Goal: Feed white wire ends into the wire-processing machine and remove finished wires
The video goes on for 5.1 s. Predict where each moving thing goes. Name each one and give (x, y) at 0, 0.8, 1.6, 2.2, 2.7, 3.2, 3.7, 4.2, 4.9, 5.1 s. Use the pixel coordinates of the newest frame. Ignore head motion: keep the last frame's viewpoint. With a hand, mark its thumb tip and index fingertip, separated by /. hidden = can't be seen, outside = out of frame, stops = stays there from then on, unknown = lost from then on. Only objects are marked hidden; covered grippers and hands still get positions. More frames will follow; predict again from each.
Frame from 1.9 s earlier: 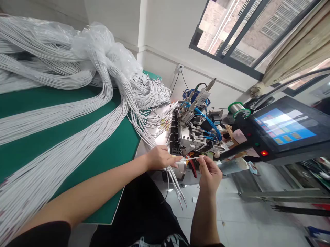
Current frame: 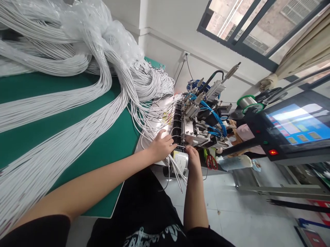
white wire: hidden hidden hidden (187, 151) (184, 148) (180, 146) (179, 147) (178, 146) hidden hidden
left hand: (172, 144)/(176, 144) (170, 145)/(174, 145) (170, 144)/(177, 142) (178, 150)/(180, 150) (174, 144)/(178, 145) (169, 145)/(174, 144) (169, 146)/(173, 145) (168, 146)/(172, 145) (175, 147)/(180, 145) (176, 149)/(180, 147)
right hand: (186, 147)/(188, 152) (188, 148)/(188, 154) (185, 178)/(186, 181) (198, 150)/(196, 148) (191, 148)/(190, 149) (187, 147)/(187, 152) (186, 148)/(187, 153) (192, 151)/(190, 156) (175, 167)/(168, 164) (174, 167)/(167, 164)

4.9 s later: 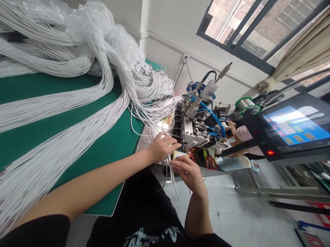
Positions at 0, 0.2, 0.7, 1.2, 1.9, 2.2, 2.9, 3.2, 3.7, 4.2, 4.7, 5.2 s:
white wire: hidden hidden hidden (189, 163) (185, 153) (181, 149) (183, 148) (183, 148) (181, 147) (180, 146) hidden hidden
left hand: (175, 146)/(179, 145) (176, 148)/(180, 147) (177, 153)/(180, 150) (178, 152)/(186, 150) (178, 152)/(178, 151) (176, 147)/(176, 147) (176, 146)/(178, 146) (176, 146)/(178, 147) (172, 145)/(176, 145) (170, 146)/(175, 145) (169, 146)/(176, 141) (173, 147)/(179, 147)
right hand: (175, 166)/(168, 163) (174, 166)/(167, 163) (174, 166)/(166, 161) (185, 162)/(181, 157) (196, 152)/(193, 150) (189, 150)/(186, 148) (191, 148)/(188, 146) (192, 149)/(188, 147) (187, 148)/(186, 150) (186, 146)/(187, 153) (194, 149)/(192, 156) (174, 177)/(175, 180)

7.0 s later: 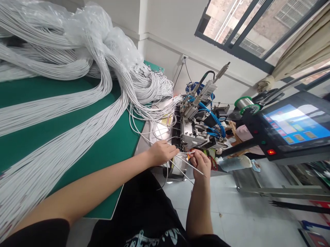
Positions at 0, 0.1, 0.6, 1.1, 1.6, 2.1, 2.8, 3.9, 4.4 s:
white wire: (184, 153) (184, 152) (180, 147) (179, 147) (178, 144) hidden hidden hidden hidden
white wire: hidden hidden hidden hidden hidden hidden (190, 159) (181, 148) (180, 147)
left hand: (176, 152)/(178, 151) (175, 151)/(178, 150) (169, 148)/(173, 147) (168, 149)/(172, 147) (168, 149)/(172, 146) (170, 148)/(177, 145) (180, 165)/(184, 158) (170, 146)/(176, 146) (170, 147)/(176, 146)
right hand: (197, 151)/(192, 152) (194, 151)/(191, 151) (187, 147)/(186, 152) (185, 148)/(187, 153) (194, 151)/(193, 158) (190, 176)/(190, 176) (199, 157)/(198, 157) (187, 148)/(186, 151) (185, 147)/(187, 153)

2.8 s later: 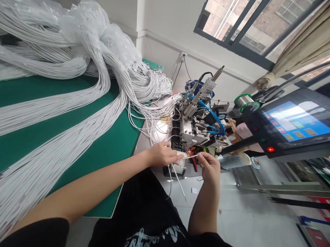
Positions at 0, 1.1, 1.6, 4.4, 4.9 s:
bunch of white wires with stripped ends: (172, 166) (170, 157) (170, 157) hidden hidden
white wire: (190, 157) (181, 146) (180, 146) hidden hidden
bunch of white wires with metal connectors: (168, 105) (168, 105) (168, 105) (176, 85) (175, 33)
left hand: (180, 163)/(183, 156) (170, 145)/(176, 145) (169, 145)/(175, 145) (176, 98)/(174, 95) (166, 60)/(168, 67)
right hand: (199, 155)/(198, 155) (186, 146)/(186, 149) (185, 146)/(186, 151) unknown

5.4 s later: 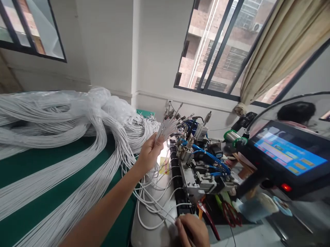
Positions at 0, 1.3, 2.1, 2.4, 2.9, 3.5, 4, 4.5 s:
bunch of white wires with metal connectors: (164, 130) (169, 139) (170, 139) (170, 141) (172, 143) (172, 143) (172, 145) (169, 141)
left hand: (164, 137)/(163, 143) (167, 146)/(164, 152) (167, 143)/(162, 153) (165, 142)/(161, 154) (168, 145)/(165, 155) (169, 145)/(161, 155) (170, 148)/(164, 157) (167, 143)/(162, 149)

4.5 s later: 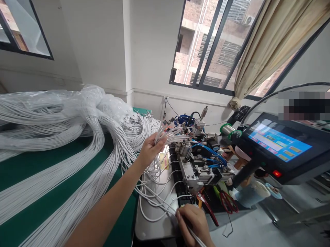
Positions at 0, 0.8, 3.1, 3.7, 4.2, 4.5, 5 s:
bunch of white wires with stripped ends: (167, 208) (167, 207) (171, 207) (171, 216) (193, 222) (184, 216) (188, 231)
bunch of white wires with metal connectors: (168, 136) (165, 133) (153, 128) stops
left hand: (166, 138)/(162, 145) (164, 137)/(159, 144) (162, 158)/(162, 150) (154, 207)/(151, 210) (187, 222)/(198, 211) (179, 214)/(185, 199) (194, 232)/(192, 208)
right hand: (180, 215)/(179, 221) (180, 216)/(179, 221) (182, 220)/(178, 221) (193, 243)/(186, 243) (195, 228)/(189, 234) (198, 221)/(192, 217) (216, 199)/(212, 197)

